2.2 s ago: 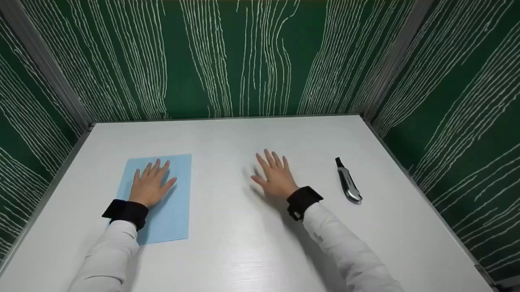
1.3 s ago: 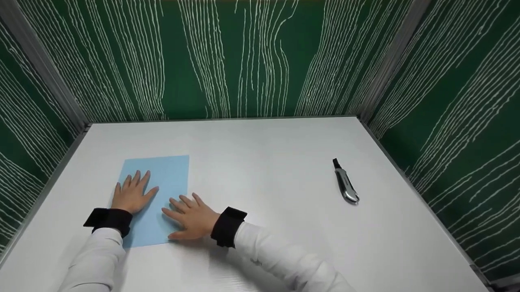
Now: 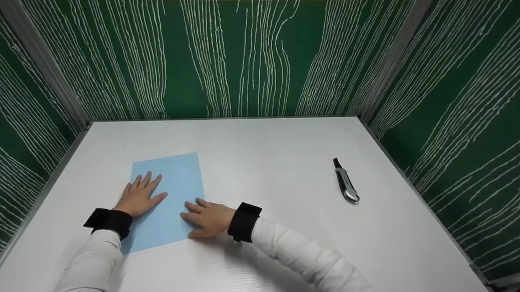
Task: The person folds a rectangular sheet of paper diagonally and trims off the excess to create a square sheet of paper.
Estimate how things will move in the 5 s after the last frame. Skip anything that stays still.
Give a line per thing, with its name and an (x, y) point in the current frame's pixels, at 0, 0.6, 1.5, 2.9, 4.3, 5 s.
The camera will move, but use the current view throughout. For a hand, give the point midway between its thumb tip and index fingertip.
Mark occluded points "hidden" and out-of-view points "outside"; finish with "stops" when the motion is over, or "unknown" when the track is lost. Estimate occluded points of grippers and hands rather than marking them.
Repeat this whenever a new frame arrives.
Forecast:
light blue paper sheet: (164, 200) (196, 199) (235, 195) (250, 193) stops
left hand: (173, 183) (196, 192) (231, 195) (255, 209) (256, 209) (256, 204)
right hand: (195, 223) (234, 214) (266, 208) unknown

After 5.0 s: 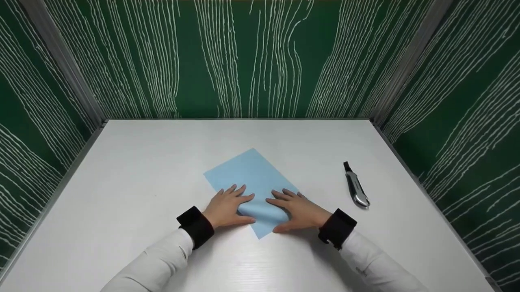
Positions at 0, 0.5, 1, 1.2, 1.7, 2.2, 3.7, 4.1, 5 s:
light blue paper sheet: (258, 191) (258, 190) (256, 186) (255, 185) (253, 184) (253, 183) stops
left hand: (264, 206) (265, 206) (264, 210) (262, 206) (252, 205) (249, 198) (261, 183) stops
right hand: (281, 213) (289, 208) (288, 207) (288, 205) (298, 204) (311, 202) (301, 189) (299, 185) (273, 196)

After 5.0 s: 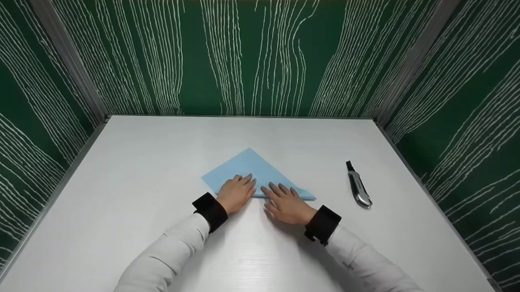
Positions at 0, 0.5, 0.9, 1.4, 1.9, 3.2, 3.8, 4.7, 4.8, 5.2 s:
left hand: (265, 184) (265, 182) (266, 181) (265, 181) (266, 182) (276, 204) unknown

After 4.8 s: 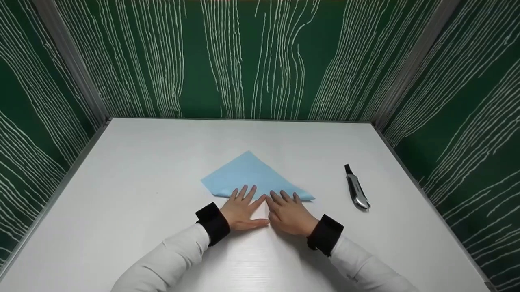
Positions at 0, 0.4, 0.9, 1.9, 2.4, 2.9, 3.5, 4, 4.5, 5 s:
right hand: (279, 204) (279, 204) (281, 205) (313, 208) (318, 210) (322, 210) (322, 209) (297, 203) (279, 205) (278, 207)

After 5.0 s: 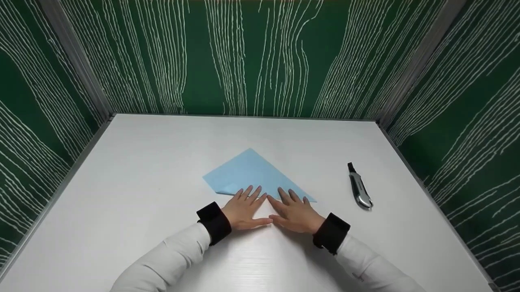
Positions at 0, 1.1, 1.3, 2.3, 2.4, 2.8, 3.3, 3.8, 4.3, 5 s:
left hand: (278, 206) (255, 203) (250, 203) (236, 202) (235, 201) (248, 199) (271, 205) (269, 200) (266, 191) (263, 186)

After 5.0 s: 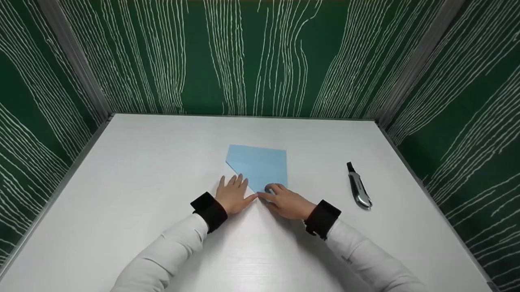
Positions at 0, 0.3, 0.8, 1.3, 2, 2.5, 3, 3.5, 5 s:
left hand: (262, 186) (261, 185) (259, 181) (254, 175) (244, 166) (240, 162) (250, 168) (255, 173) unknown
right hand: (273, 198) (273, 196) (272, 197) (271, 198) (272, 198) (272, 198) (272, 198) (275, 201) (289, 204)

